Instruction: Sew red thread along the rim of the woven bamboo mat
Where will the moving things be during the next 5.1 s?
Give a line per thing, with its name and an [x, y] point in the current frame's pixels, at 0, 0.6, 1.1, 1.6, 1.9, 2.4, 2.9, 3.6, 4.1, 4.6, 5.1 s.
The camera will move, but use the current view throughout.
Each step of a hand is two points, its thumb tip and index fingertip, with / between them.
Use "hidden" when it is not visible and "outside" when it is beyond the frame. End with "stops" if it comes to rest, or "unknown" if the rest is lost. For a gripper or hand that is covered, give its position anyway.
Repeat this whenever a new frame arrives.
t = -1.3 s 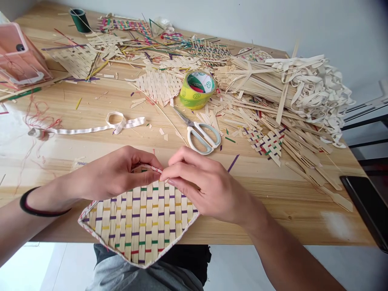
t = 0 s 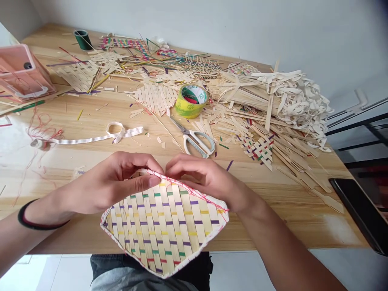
woven bamboo mat with white rim: [162, 223] [163, 225] [158, 232] [155, 235] [153, 236] [147, 225] [146, 226] [153, 226] [166, 181] [159, 163] [151, 160]
sewing needle with red thread: hidden hidden hidden [167, 184] [168, 185] [168, 187] [171, 182] [172, 183] [201, 153] [212, 160] hidden
left hand: [162, 180]/[164, 191] [161, 177]/[160, 190] [159, 181]/[155, 195] [161, 182]/[157, 196] [160, 185]/[156, 201] [163, 188]/[158, 200] [165, 188]/[161, 202] [162, 187]/[162, 200] [141, 169]/[141, 171] [108, 155]/[140, 163] [146, 192]/[158, 174]
right hand: [171, 185]/[165, 184] [164, 195]/[167, 194] [164, 185]/[167, 197] [166, 182]/[170, 186] [170, 179]/[172, 190] [172, 183]/[172, 189] [171, 180]/[171, 185] [173, 176]/[177, 184] [202, 149]/[203, 157] [212, 154]/[215, 162] [174, 168]/[177, 173]

